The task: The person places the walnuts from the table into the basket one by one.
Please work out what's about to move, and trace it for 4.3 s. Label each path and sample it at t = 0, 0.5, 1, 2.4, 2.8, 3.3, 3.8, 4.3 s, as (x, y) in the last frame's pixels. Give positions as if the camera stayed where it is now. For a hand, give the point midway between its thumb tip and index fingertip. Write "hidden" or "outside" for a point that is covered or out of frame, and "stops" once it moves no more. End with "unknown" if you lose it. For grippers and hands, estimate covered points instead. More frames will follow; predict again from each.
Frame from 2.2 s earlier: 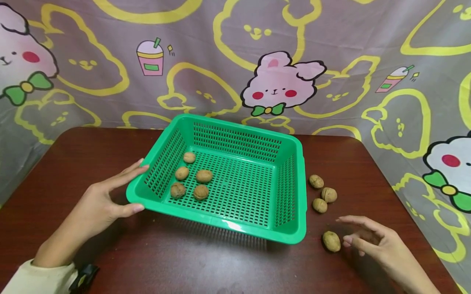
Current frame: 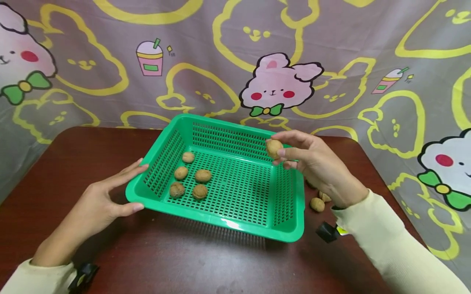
walnut: (274, 149) (228, 136) (213, 147) (207, 160) stops
right hand: (273, 145) (227, 133) (209, 142) (204, 157) (214, 144) (268, 135) (323, 165) (337, 186)

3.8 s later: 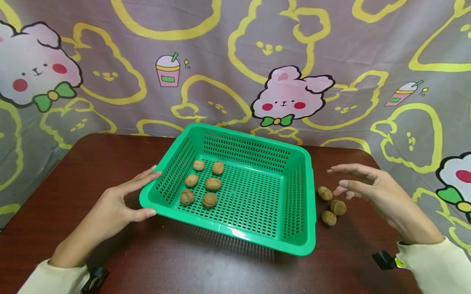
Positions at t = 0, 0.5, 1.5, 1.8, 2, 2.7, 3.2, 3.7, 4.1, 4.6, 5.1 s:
walnut: (338, 207) (338, 207) (338, 206) (340, 207) (343, 205) (321, 175) (255, 153) (229, 177) (232, 195) (233, 203) (233, 204)
right hand: (335, 175) (349, 198) (337, 204) (340, 205) (344, 202) (324, 172) (257, 151) (229, 175) (229, 194) (230, 202) (231, 195)

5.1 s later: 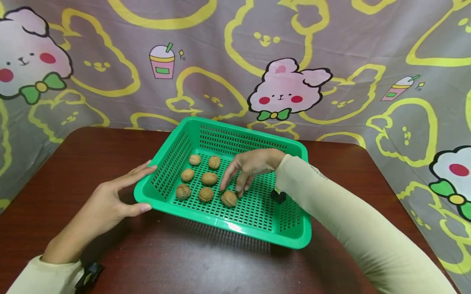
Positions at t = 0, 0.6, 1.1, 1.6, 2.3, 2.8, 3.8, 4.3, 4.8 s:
walnut: (324, 211) (324, 211) (324, 211) (324, 211) (324, 211) (323, 212) (298, 158) (252, 139) (231, 151)
right hand: (228, 190) (274, 170) (326, 189) (337, 208) (326, 208) (324, 210) (298, 157) (253, 137) (229, 150)

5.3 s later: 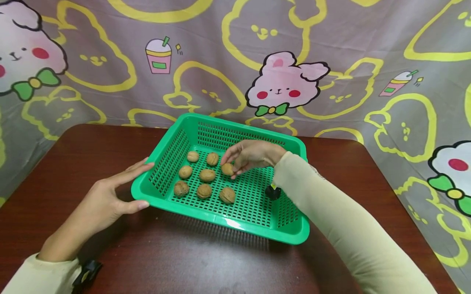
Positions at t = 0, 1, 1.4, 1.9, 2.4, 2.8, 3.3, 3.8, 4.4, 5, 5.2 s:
walnut: (319, 183) (319, 183) (319, 183) (319, 183) (319, 183) (319, 183) (319, 183) (317, 182) (323, 169) (301, 142) (282, 131)
right hand: (227, 168) (228, 177) (235, 157) (294, 140) (330, 161) (327, 180) (320, 180) (317, 180) (323, 168) (302, 138) (283, 127)

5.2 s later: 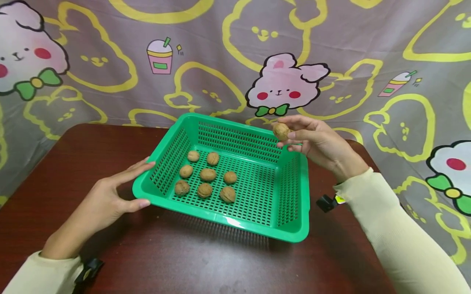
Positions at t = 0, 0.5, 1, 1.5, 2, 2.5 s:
walnut: (282, 131) (238, 126) (234, 145) (234, 158) (234, 161) (233, 161)
right hand: (283, 128) (239, 122) (232, 140) (232, 156) stops

